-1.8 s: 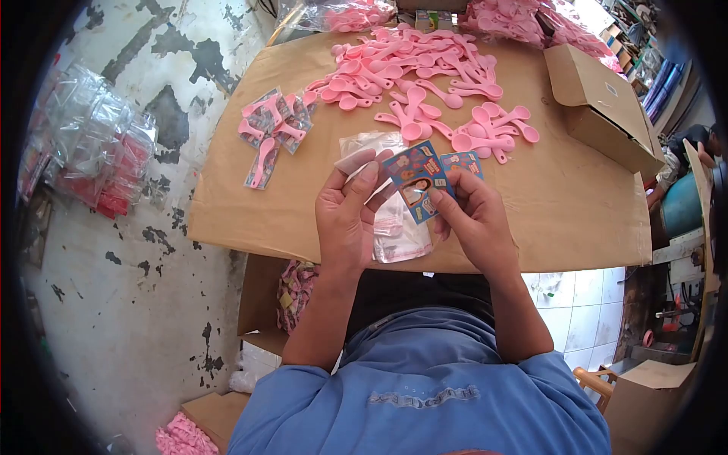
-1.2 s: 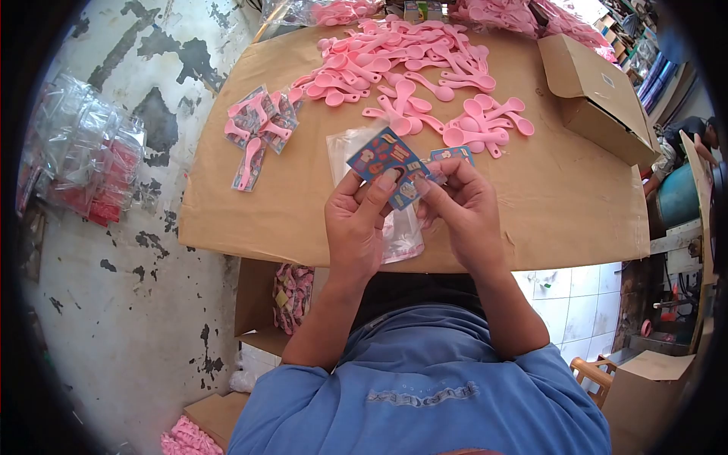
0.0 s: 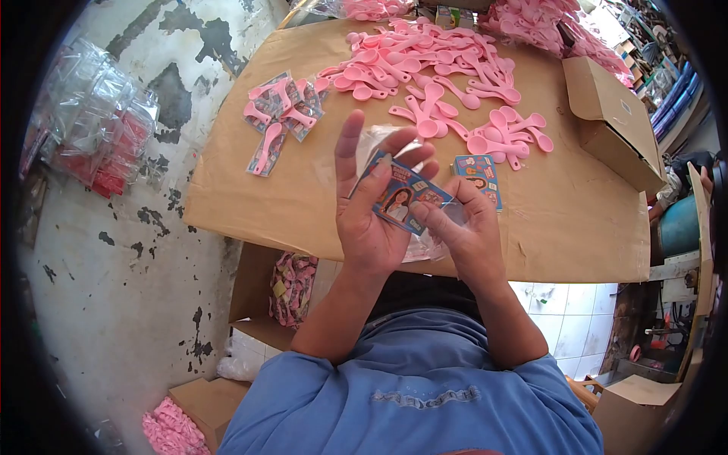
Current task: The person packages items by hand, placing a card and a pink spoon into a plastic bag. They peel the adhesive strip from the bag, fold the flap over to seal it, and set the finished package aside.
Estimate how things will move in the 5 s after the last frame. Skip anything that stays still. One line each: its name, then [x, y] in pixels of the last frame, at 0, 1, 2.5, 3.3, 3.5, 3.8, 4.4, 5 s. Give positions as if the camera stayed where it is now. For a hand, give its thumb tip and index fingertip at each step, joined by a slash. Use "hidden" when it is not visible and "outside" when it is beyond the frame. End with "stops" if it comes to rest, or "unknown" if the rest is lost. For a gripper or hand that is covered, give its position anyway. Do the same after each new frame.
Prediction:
blue printed card: [404, 196] [332, 178] [388, 179] [444, 220] [443, 217] [450, 231] [459, 238] [470, 234]
clear plastic bag: [409, 199] [338, 183] [401, 198] [446, 204] [447, 203] [454, 212] [465, 222] [474, 216]
pink plastic spoon: [494, 147] [494, 143] [383, 169] [452, 190] hidden hidden hidden hidden
left hand: [378, 168]/[354, 112] [301, 157]/[316, 131] [376, 141]/[408, 124] [450, 193]/[450, 163] [450, 191]/[446, 157] [459, 207]/[452, 155] [466, 217]/[465, 165] [471, 220]/[476, 167]
right hand: [416, 207]/[436, 212] [518, 155]/[520, 145] [469, 211]/[454, 196] [454, 212]/[467, 168] [469, 199]/[485, 159] [480, 177]/[489, 155] [493, 177]/[499, 163] [500, 170]/[507, 159]

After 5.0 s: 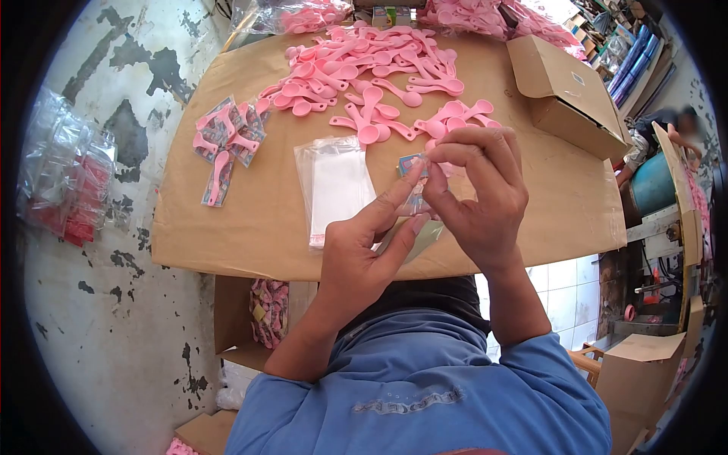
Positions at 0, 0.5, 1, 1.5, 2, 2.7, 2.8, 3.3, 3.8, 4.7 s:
blue printed card: [419, 237] [418, 242] [428, 242] [364, 218] [399, 217] [406, 234] [405, 234] [399, 216] [256, 178] [256, 178]
clear plastic bag: [419, 218] [428, 226] [430, 225] [364, 213] [400, 212] [406, 234] [405, 234] [400, 215] [252, 180] [252, 180]
pink plastic spoon: hidden hidden hidden hidden hidden [398, 199] [397, 200] [399, 194] [249, 176] [249, 176]
blue printed card: [414, 176] [414, 176] [414, 176] [414, 176] [414, 176] [414, 176] [414, 176] [414, 176] [414, 176] [478, 140]
clear plastic bag: hidden hidden hidden hidden hidden hidden hidden hidden [335, 189] [270, 179]
left hand: [415, 224]/[412, 169] [422, 220]/[413, 171] [432, 227]/[427, 175] [350, 190]/[343, 164] [389, 190]/[386, 171] [367, 212]/[371, 201] [364, 213]/[366, 200] [388, 224]/[386, 186] [271, 195]/[263, 176] [277, 195]/[279, 185]
right hand: [437, 168]/[441, 156] [490, 173]/[491, 153] [455, 176]/[456, 161] [609, 169]/[608, 157] [458, 186]/[453, 169] [433, 200]/[424, 201] [430, 206]/[423, 206] [422, 195]/[424, 154] [442, 171]/[458, 166] [479, 159]/[473, 157]

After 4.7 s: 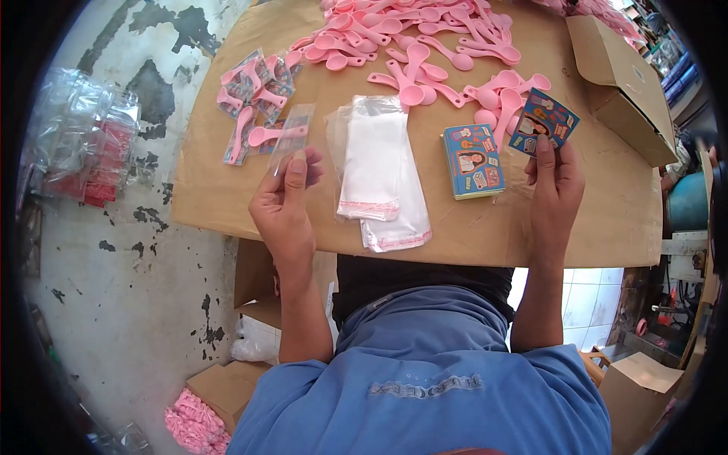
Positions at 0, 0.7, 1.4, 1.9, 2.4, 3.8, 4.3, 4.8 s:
blue printed card: [543, 124] [431, 200] [437, 206] [419, 173] [411, 237] [299, 180] [322, 170] [387, 183]
clear plastic bag: [292, 142] [327, 174] [383, 172] [422, 176] [419, 228] [310, 184] [342, 179] [400, 189]
pink plastic spoon: [504, 116] [504, 116] [504, 116] [504, 116] [504, 116] [537, 111] [404, 196] [381, 162]
left hand: [301, 159]/[305, 148] [326, 155]/[335, 139] [387, 162]/[391, 142] [422, 185]/[419, 151] [380, 180]/[360, 99] [262, 157]/[281, 119] [273, 143]/[305, 100] [348, 135]/[386, 107]
right hand: [536, 143]/[528, 138] [441, 204]/[440, 201] [452, 203]/[449, 193] [449, 179]/[449, 166] [427, 223]/[441, 219] [542, 134]/[548, 128] [447, 225]/[443, 201] [436, 212]/[456, 167]

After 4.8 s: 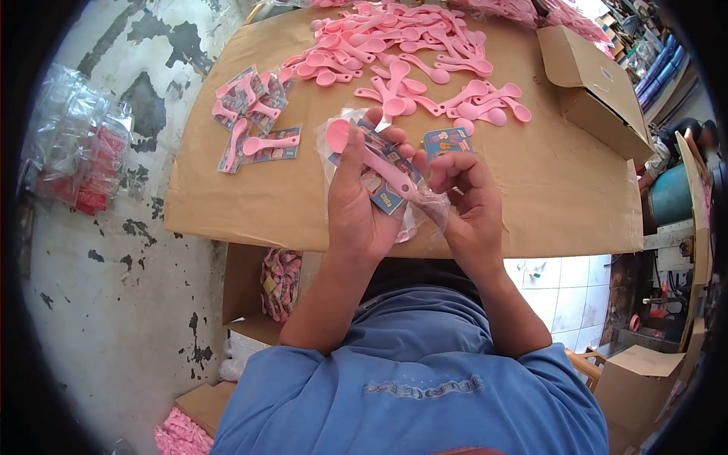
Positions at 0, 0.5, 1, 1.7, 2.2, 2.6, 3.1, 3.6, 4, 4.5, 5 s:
blue printed card: [377, 167] [361, 166] [436, 176] [410, 208] [425, 215] [413, 201] [416, 198] [429, 203] [436, 216] [434, 197] [258, 145]
clear plastic bag: [387, 177] [377, 184] [433, 179] [416, 192] [433, 201] [415, 187] [415, 188] [429, 201] [436, 216] [433, 197] [258, 145]
pink plastic spoon: [370, 157] [348, 159] [448, 145] [442, 176] [438, 195] [412, 171] [409, 169] [428, 170] [424, 178] [419, 168] [314, 144]
left hand: [342, 132]/[373, 111] [327, 127]/[362, 108] [376, 138]/[399, 119] [428, 180]/[409, 119] [437, 196]/[426, 137] [427, 165]/[417, 131] [424, 165]/[412, 128] [416, 171]/[419, 153] [411, 184]/[412, 170] [429, 182]/[407, 124] [271, 157]/[250, 125]
right hand: [419, 201]/[434, 160] [444, 184]/[425, 159] [436, 180]/[440, 137] [440, 139]/[441, 115] [479, 120]/[486, 107] [532, 145]/[526, 136] [449, 168]/[446, 159] [474, 168]/[464, 160] [487, 180]/[475, 181] [471, 172]/[476, 134] [488, 153]/[488, 139]

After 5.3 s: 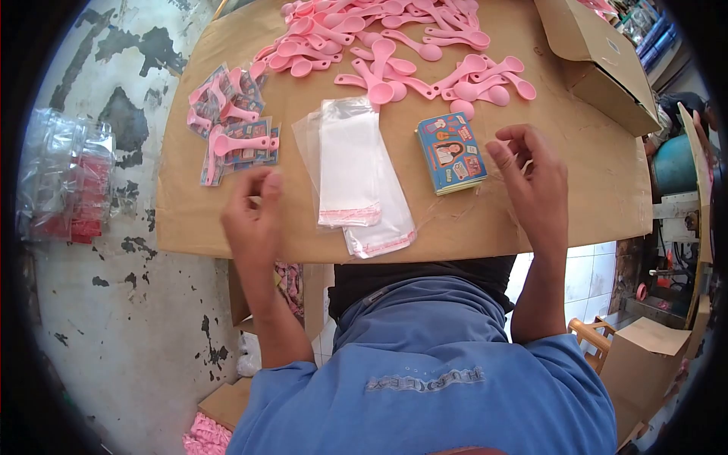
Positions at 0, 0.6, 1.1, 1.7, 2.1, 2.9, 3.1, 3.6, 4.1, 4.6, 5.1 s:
blue printed card: [453, 150] [461, 139] [395, 199] [359, 291] [370, 369] [442, 270] [405, 266] [382, 232] [337, 261] [314, 227] [272, 191]
clear plastic bag: [348, 163] [295, 169] [266, 190] [304, 213] [283, 249] [357, 210] [357, 211] [392, 196] [376, 219] [365, 205] [293, 198]
left hand: [279, 178]/[269, 175] [293, 173]/[290, 175] [256, 189]/[258, 163] [299, 206]/[294, 183] [279, 236]/[279, 211] [358, 199]/[362, 160] [368, 198]/[373, 163] [411, 200]/[419, 169] [342, 197]/[307, 124] [350, 188]/[344, 122] [252, 165]/[265, 133]
right hand: [489, 146]/[506, 141] [483, 136]/[486, 143] [440, 195]/[441, 172] [425, 231]/[426, 213] [422, 281]/[421, 260] [459, 222]/[454, 202] [429, 237]/[427, 218] [441, 209]/[443, 193] [407, 219]/[406, 199] [392, 213]/[416, 196] [515, 107]/[509, 93]

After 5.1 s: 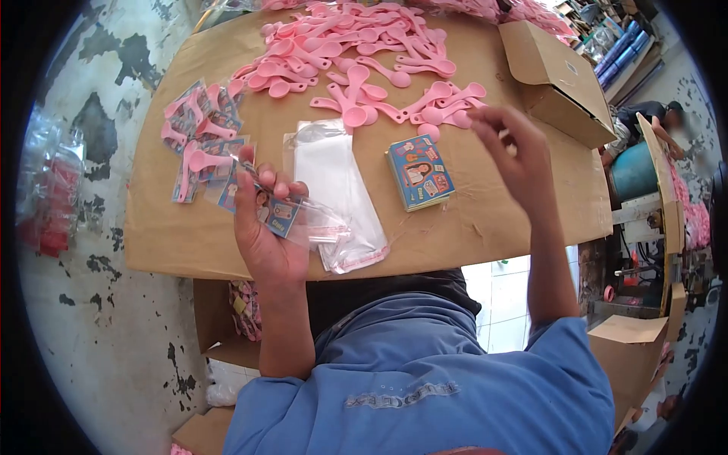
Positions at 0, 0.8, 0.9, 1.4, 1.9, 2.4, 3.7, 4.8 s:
blue printed card: [259, 202] [279, 211] [290, 208] [247, 227] [288, 218] [388, 225] [428, 217] [422, 233]
clear plastic bag: [279, 210] [293, 218] [305, 218] [260, 231] [309, 224] [398, 233] [428, 210] [430, 211]
pink plastic spoon: hidden hidden hidden [425, 96] [389, 236] [380, 216] [435, 173] [433, 212]
left hand: [238, 177]/[250, 147] [263, 188]/[275, 154] [275, 185]/[286, 153] [225, 203]/[230, 174] [251, 201]/[264, 152] [364, 197]/[388, 158] [403, 182]/[412, 147] [429, 221]/[415, 161]
right hand: [480, 128]/[475, 116] [429, 93]/[426, 85] [417, 104]/[415, 92] [457, 91]/[454, 83] [440, 248]/[428, 234] [429, 249]/[445, 214] [440, 211]/[458, 147] [503, 140]/[518, 132]

